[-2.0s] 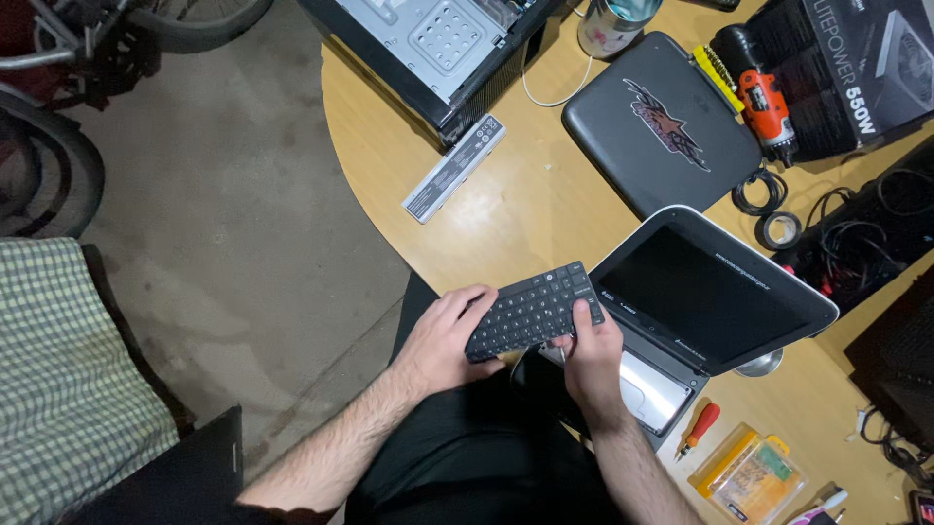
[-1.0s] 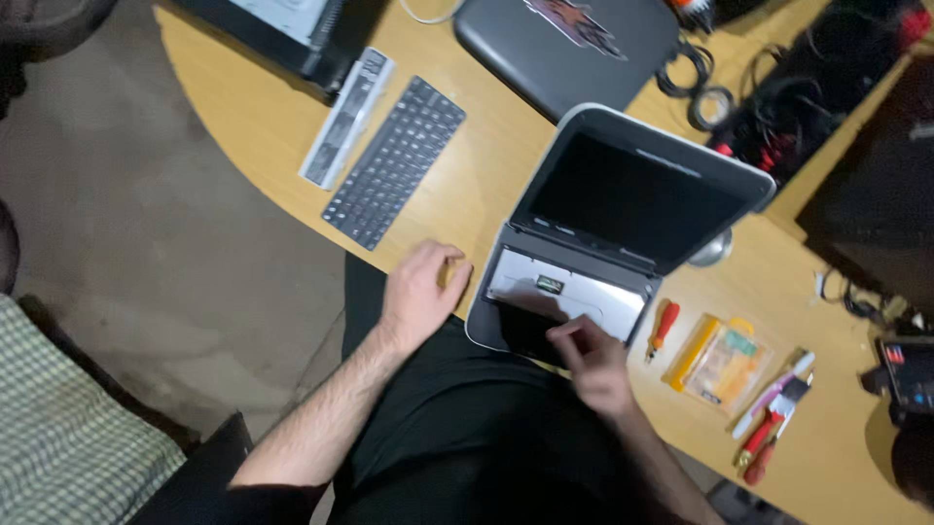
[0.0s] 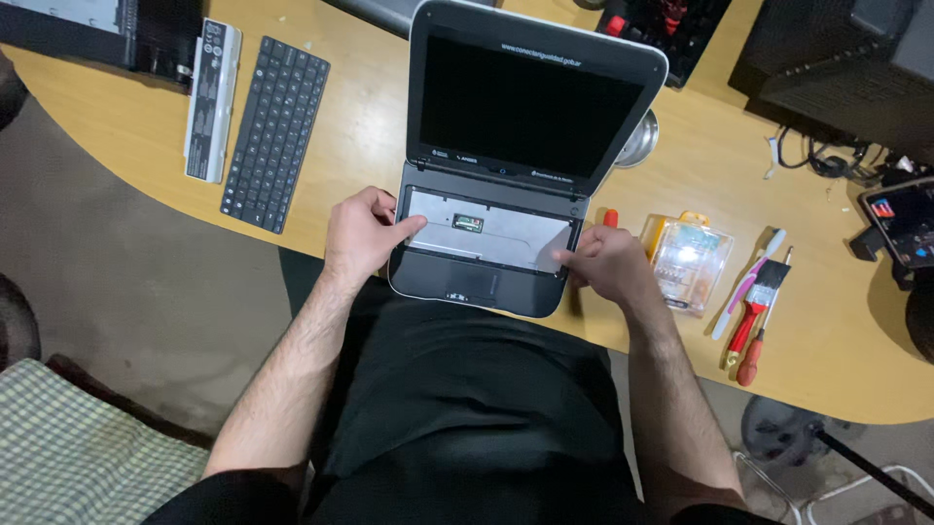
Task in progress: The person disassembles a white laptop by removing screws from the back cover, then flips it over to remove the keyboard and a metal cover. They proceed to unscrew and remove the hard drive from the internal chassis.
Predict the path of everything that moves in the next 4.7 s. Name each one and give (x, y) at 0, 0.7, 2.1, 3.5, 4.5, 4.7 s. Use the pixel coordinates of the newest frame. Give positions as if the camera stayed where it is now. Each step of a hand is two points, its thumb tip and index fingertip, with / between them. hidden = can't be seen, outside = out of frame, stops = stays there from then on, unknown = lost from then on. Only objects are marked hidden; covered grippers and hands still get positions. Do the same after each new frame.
silver metal cover plate: (489, 235) (484, 228) (482, 233) (490, 241) (472, 226) (471, 224)
left hand: (420, 225)/(396, 212) (431, 229)/(395, 216) (434, 233)/(394, 213) (429, 249)/(422, 195) (402, 218)/(385, 215) (399, 218)/(384, 218)
right hand: (551, 260)/(575, 260) (540, 252)/(567, 251) (536, 261)/(579, 260) (544, 260)/(559, 221) (549, 276)/(570, 231) (550, 267)/(564, 235)

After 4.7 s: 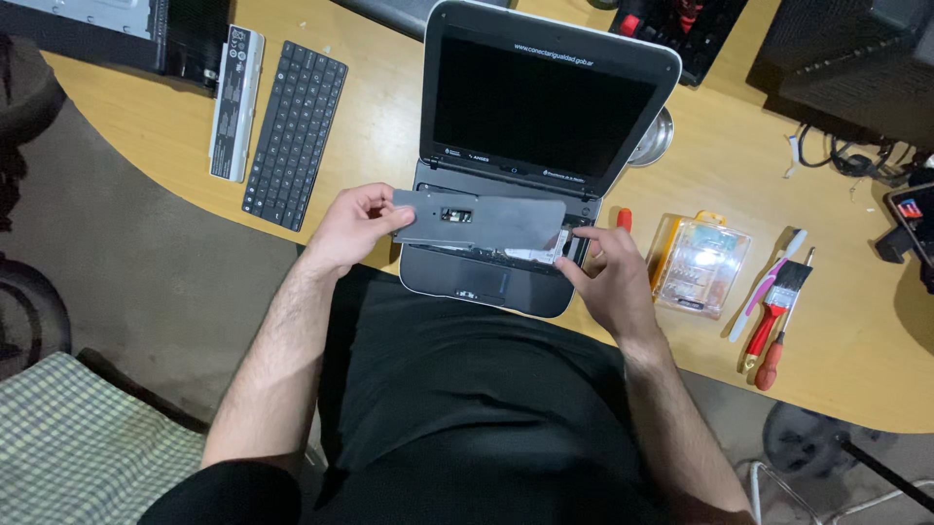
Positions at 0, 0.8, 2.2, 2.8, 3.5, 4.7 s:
silver metal cover plate: (480, 220) (501, 288) (339, 172) (354, 155) (349, 137) (357, 139)
small red-orange screwdriver: (623, 222) (623, 222) (623, 222) (623, 222) (623, 222) (629, 254)
left hand: (411, 215)/(396, 215) (412, 272)/(417, 289) (326, 239)/(320, 242) (374, 242)/(366, 214) (354, 220)/(352, 197) (511, 289)/(492, 282)
right hand: (561, 264)/(575, 232) (571, 286)/(574, 297) (551, 275)/(548, 263) (549, 274)/(540, 265) (547, 277)/(545, 266) (626, 249)/(641, 241)

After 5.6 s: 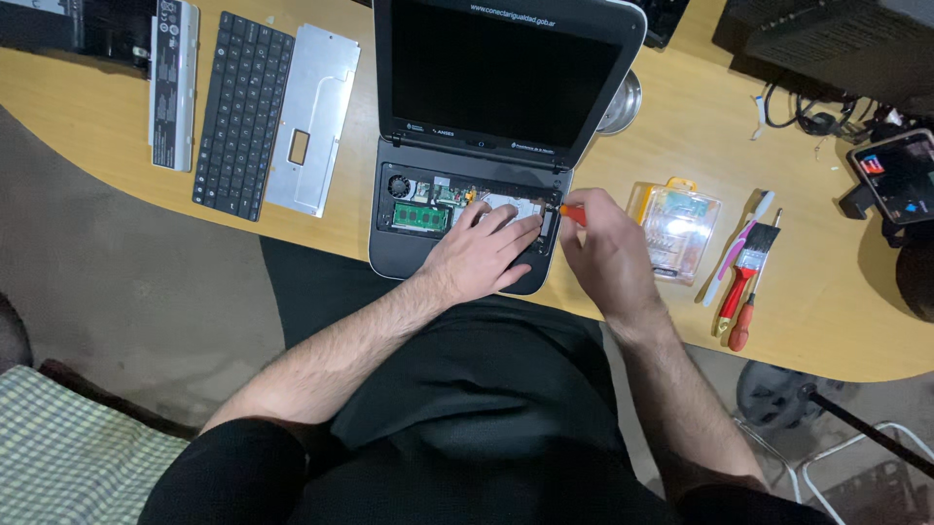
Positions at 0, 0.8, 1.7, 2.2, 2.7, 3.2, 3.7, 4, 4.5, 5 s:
small red-orange screwdriver: (572, 211) (558, 207) (565, 205) (557, 206) (559, 210) (558, 207) (593, 226) (586, 226) (582, 219) (575, 218)
right hand: (564, 217)/(566, 200) (541, 206)/(545, 189) (546, 205)/(570, 182) (549, 209)/(556, 196) (531, 215)/(553, 192) (553, 210)/(553, 192) (582, 231)/(592, 217) (581, 227)/(582, 218) (579, 220)/(576, 210) (575, 221)/(568, 207)

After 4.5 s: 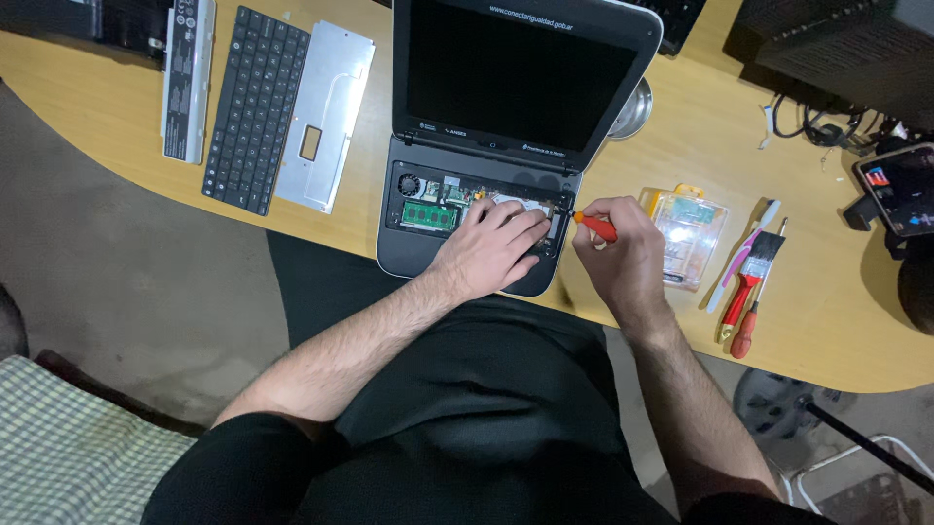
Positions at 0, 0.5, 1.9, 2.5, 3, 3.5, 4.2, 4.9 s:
small red-orange screwdriver: (591, 223) (584, 222) (568, 205) (599, 240) (583, 256) (574, 261) (609, 233) (652, 142)
tiny screw: hidden hidden hidden (555, 224) (542, 241) (557, 256) hidden hidden
left hand: (540, 255)/(544, 225) (540, 255)/(545, 224) (538, 255)/(544, 226) (538, 244)/(541, 224) (540, 238)/(541, 232) (558, 255)/(553, 262) (546, 245)/(548, 254) (542, 271)/(539, 272)
right hand: (588, 224)/(586, 213) (584, 225)/(578, 211) (564, 213)/(564, 196) (597, 231)/(614, 222) (584, 247)/(595, 239) (556, 262)/(559, 255) (585, 217)/(590, 213) (633, 134)/(635, 132)

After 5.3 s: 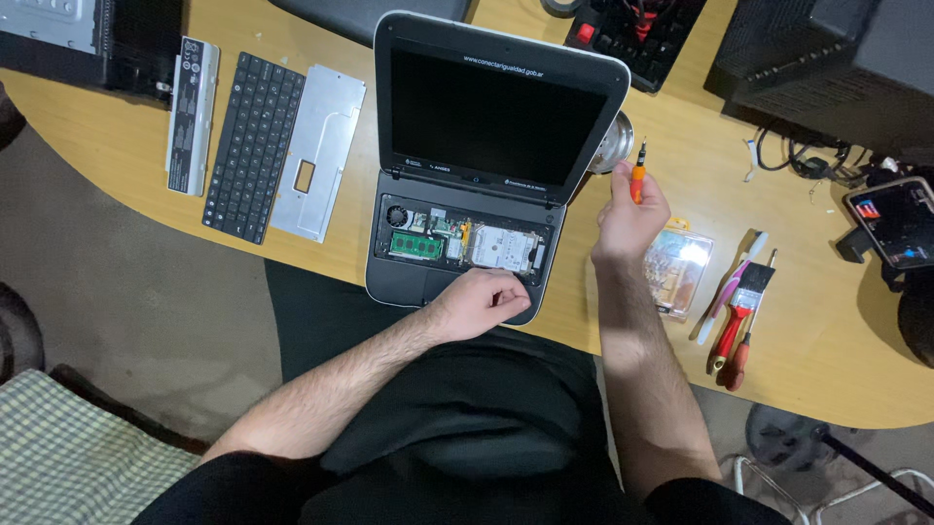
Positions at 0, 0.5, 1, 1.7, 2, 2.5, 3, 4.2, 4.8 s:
small red-orange screwdriver: (638, 176) (571, 294) (562, 292) (553, 286) (550, 285) (544, 283) (538, 282) hidden hidden
left hand: (525, 302)/(523, 301) (503, 308)/(492, 299) (517, 301)/(517, 280) stops
right hand: (619, 169)/(621, 166) (554, 289)/(562, 282) (551, 290)/(557, 288) (539, 290)/(545, 281) (546, 296)/(525, 272) (533, 278)/(542, 254) (537, 293)/(530, 280) (532, 284)/(539, 293) (540, 280)/(545, 280)

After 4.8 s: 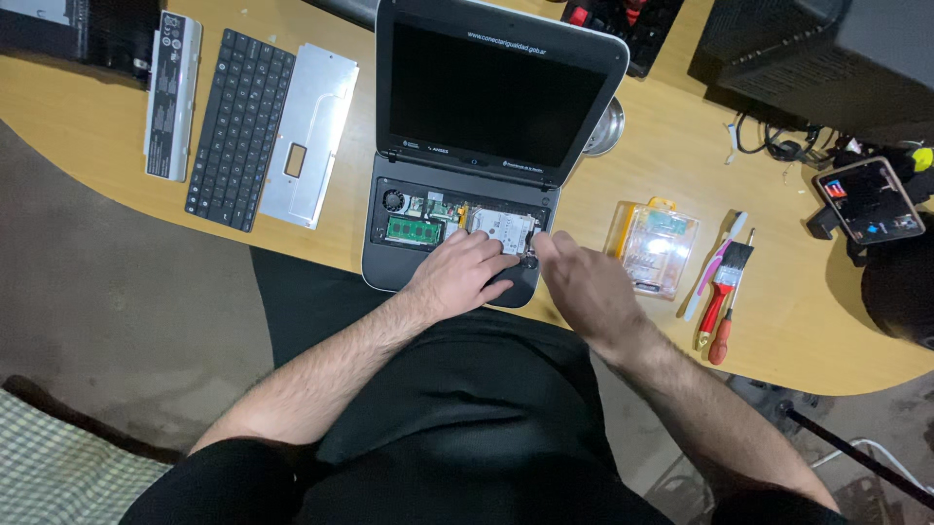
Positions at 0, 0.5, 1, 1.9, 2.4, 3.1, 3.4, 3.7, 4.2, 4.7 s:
small red-orange screwdriver: hidden (539, 254) (543, 259) (542, 272) (554, 259) (535, 260) (539, 262) (590, 235) (632, 168) (640, 154)
tiny screw: hidden hidden hidden (517, 256) (496, 227) (503, 257) (507, 266) hidden hidden hidden
left hand: (512, 284)/(510, 265) (513, 282)/(510, 263) (513, 283)/(511, 262) (513, 260)/(515, 250) (484, 232)/(493, 229) (499, 262)/(487, 269) (502, 267)/(494, 271) (435, 234)/(438, 233) (434, 246)/(437, 247) (434, 244)/(438, 246)
right hand: (542, 259)/(545, 260) (538, 264)/(538, 254) (545, 268)/(540, 253) (555, 268)/(549, 268) (553, 266)/(536, 260) (509, 269)/(508, 266) (510, 268)/(507, 274) (561, 233)/(560, 235) (603, 155)/(606, 154) (609, 140)/(614, 137)

